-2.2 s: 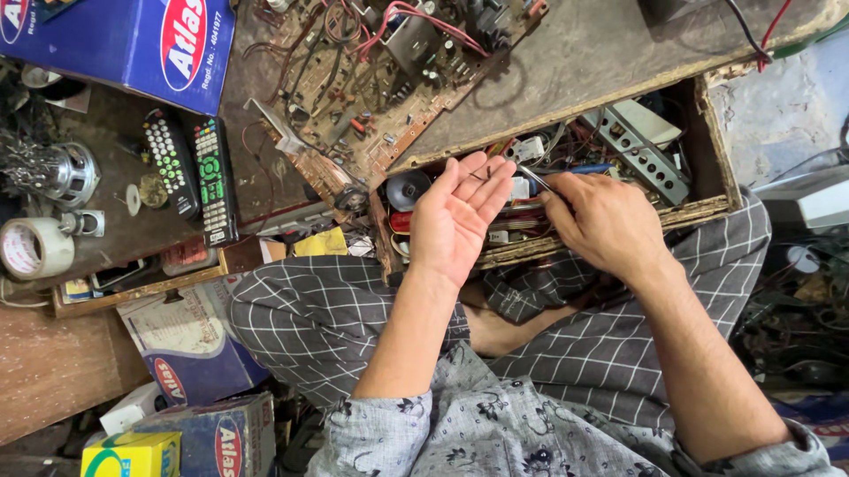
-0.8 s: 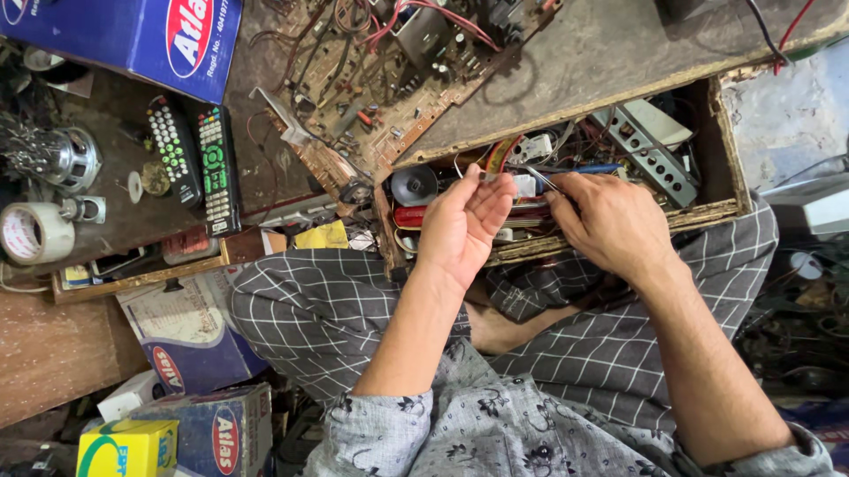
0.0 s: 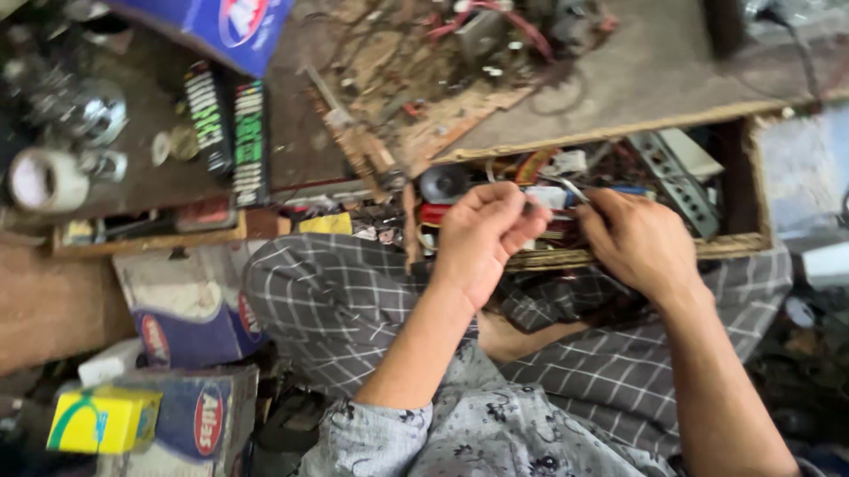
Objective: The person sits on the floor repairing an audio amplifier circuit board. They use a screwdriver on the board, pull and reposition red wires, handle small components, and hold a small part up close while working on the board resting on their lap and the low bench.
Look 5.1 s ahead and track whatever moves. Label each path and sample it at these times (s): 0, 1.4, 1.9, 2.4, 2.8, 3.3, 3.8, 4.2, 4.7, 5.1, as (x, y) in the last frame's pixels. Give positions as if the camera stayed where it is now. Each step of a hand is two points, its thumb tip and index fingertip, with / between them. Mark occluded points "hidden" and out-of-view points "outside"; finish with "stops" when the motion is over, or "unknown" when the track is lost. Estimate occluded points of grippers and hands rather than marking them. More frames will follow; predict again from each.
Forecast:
brown circuit board with red wires: (444, 73) (445, 55) (428, 53) (376, 93) (350, 106) (361, 98) (359, 88) (364, 84) stops
metal tweezers: (568, 188) (649, 16) (707, 41) (676, 141) (590, 186) (541, 208) (521, 184) (535, 180) (509, 83) (514, 63)
left hand: (512, 195)/(514, 192) (367, 191)/(360, 167) (311, 194)/(310, 173) (154, 171)/(151, 167) (127, 149)/(116, 141) (221, 113)/(199, 95) (244, 123)/(225, 102) (251, 126)/(232, 104) (260, 122)/(247, 103) (264, 126)/(251, 107)
right hand: (582, 210)/(592, 206) (635, 44)/outside (660, 58)/(661, 5) (621, 169)/(633, 100) (558, 203)/(558, 150) (541, 215)/(557, 225) (490, 200)/(519, 86) (490, 202)/(519, 80) (502, 121)/(516, 1) (490, 127)/(510, 16)

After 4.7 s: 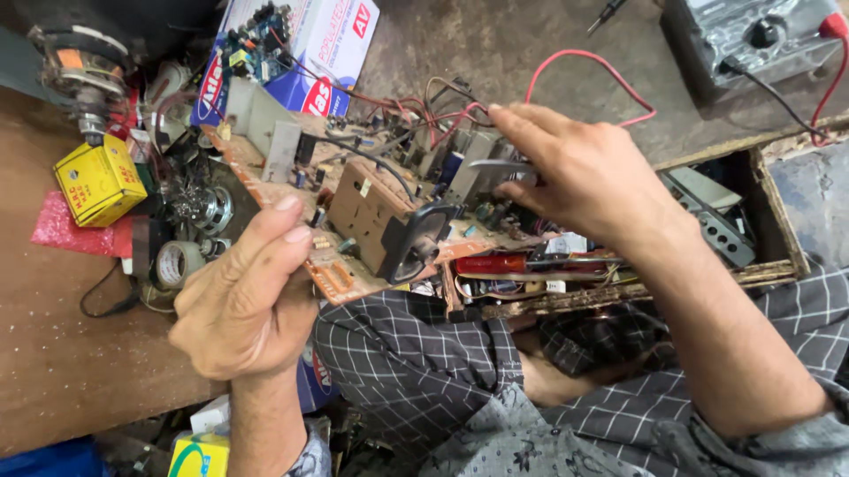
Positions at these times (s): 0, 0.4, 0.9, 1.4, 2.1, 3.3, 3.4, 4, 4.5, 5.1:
brown circuit board with red wires: (391, 186) (391, 185) (393, 188) (389, 189) (388, 224) (378, 193) (377, 192) (381, 193) (466, 198) (497, 168)
metal tweezers: (504, 166) (509, 149) (505, 159) (500, 169) (566, 262) (543, 225) (541, 226) (545, 223) (658, 200) (715, 196)
left hand: (307, 234)/(297, 225) (309, 235)/(299, 226) (302, 239)/(297, 231) (292, 239)/(289, 231) (260, 317)/(249, 323) (181, 256)/(157, 241) (180, 253)/(157, 238) (187, 250)/(161, 237) (296, 297)/(290, 291) (399, 257)/(402, 244)
right hand: (505, 195)/(498, 108) (497, 200)/(499, 116) (487, 202)/(502, 128) (488, 205)/(502, 133) (538, 269)/(563, 231) (518, 223)/(537, 205) (516, 223)/(535, 208) (520, 221)/(537, 204) (617, 189)/(639, 175) (686, 193)/(702, 179)

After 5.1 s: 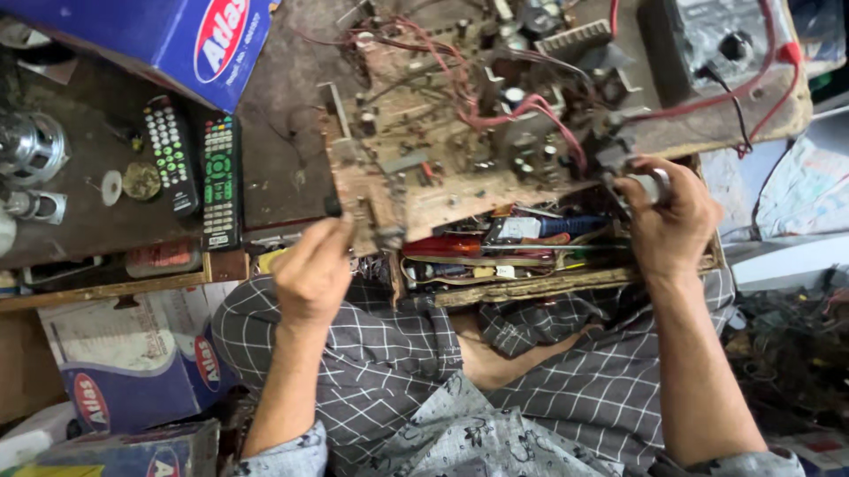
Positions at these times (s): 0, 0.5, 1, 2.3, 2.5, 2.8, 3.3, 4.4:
brown circuit board with red wires: (471, 133) (505, 156) (483, 128) (459, 124) stops
metal tweezers: (650, 186) (708, 170) (677, 169) hidden hidden hidden hidden hidden
small black electronic component: hidden hidden hidden (514, 223) (512, 227) (527, 221) (525, 206) (528, 207)
left hand: (341, 228)/(350, 212) (432, 296)/(432, 287) (375, 251)/(379, 242) (451, 175)/(519, 175) (463, 186)/(523, 177) (514, 212)/(524, 184) (513, 199)/(519, 189) (512, 215)/(520, 207)
right hand: (626, 180)/(642, 169) (667, 163)/(687, 138) (638, 173)/(649, 153) (540, 242)/(550, 228) (525, 236)/(531, 220) (533, 226)/(532, 218) (530, 220)/(526, 206) (528, 222)/(532, 209)

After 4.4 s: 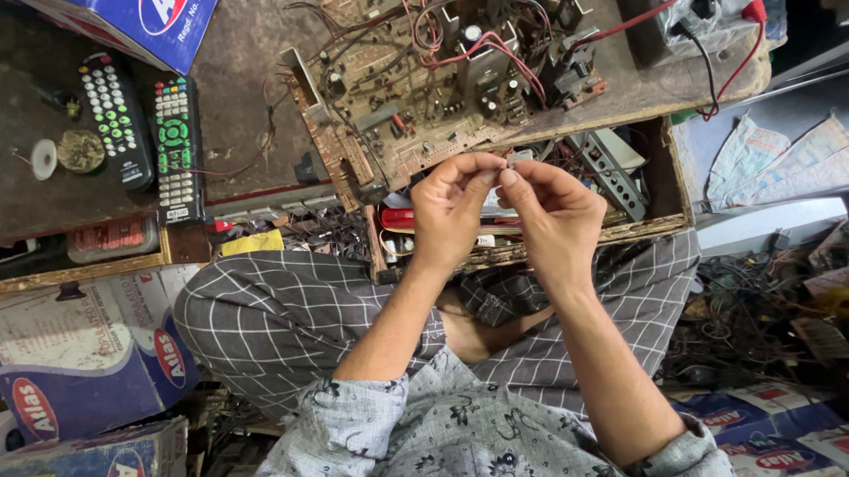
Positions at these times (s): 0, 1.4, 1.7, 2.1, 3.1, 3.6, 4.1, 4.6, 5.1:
brown circuit board with red wires: (435, 77) (435, 77) (435, 77) (435, 77) (435, 77) (435, 77) (435, 77) (448, 60) (446, 61)
small black electronic component: (508, 162) (511, 141) (507, 84) (494, 78) (492, 76) (491, 71) hidden hidden hidden
left hand: (492, 171)/(499, 163) (491, 175)/(487, 155) (489, 202)/(490, 190) (488, 206)/(490, 192) (485, 211)/(490, 191) (490, 209)/(491, 195) (447, 115)/(442, 87) (483, 98)/(468, 38) (475, 91)/(459, 48)
right hand: (509, 177)/(512, 164) (523, 144)/(525, 133) (513, 95)/(518, 84) (498, 86)/(502, 72) (495, 78)/(507, 84) (494, 75)/(502, 67) (517, 143)/(521, 133) (542, 178)/(546, 171) (541, 177)/(547, 169)

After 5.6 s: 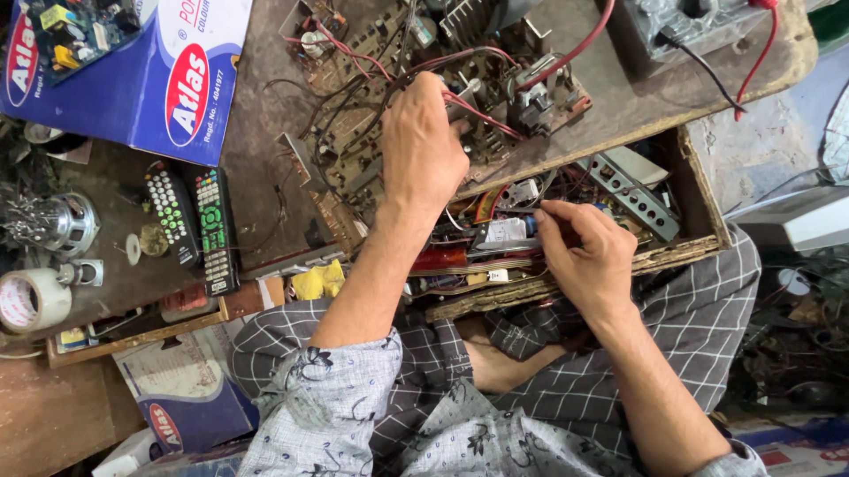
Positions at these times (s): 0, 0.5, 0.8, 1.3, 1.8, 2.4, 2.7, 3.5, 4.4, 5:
brown circuit board with red wires: (435, 106) (435, 117) (437, 112) (451, 106) (450, 128) (453, 129) stops
left hand: (452, 124)/(440, 99) (438, 120)/(432, 89) (445, 102)/(435, 86) (438, 81)/(429, 68) (461, 113)/(442, 89) (465, 111)/(451, 85) (471, 111)/(456, 77) (438, 126)/(441, 94) (468, 121)/(455, 96) (474, 132)/(457, 101)
right hand: (542, 212)/(548, 203) (541, 212)/(546, 203) (513, 199)/(514, 196) (508, 152)/(504, 140) (502, 179)/(497, 171) (501, 181)/(498, 173) (502, 181)/(498, 171) (507, 180)/(501, 171) (509, 183)/(503, 171) (510, 187)/(504, 177)

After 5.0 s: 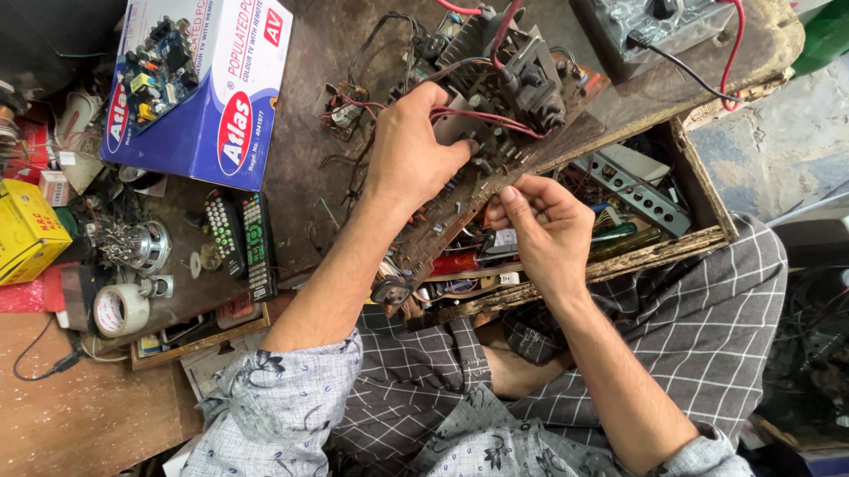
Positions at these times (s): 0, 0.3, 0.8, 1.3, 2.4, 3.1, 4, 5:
left hand: (471, 143)/(453, 117) (476, 164)/(464, 141) (474, 169)/(465, 149) (473, 168)/(455, 158) (469, 168)/(453, 165) (468, 161)/(455, 153) (455, 165)/(450, 124) (280, 371)/(320, 351)
right hand: (510, 192)/(505, 183) (509, 209)/(506, 204) (505, 212)/(503, 211) (501, 215)/(500, 213) (501, 213)/(499, 210) (498, 206)/(495, 207) (534, 230)/(541, 225) (536, 228)/(545, 227)

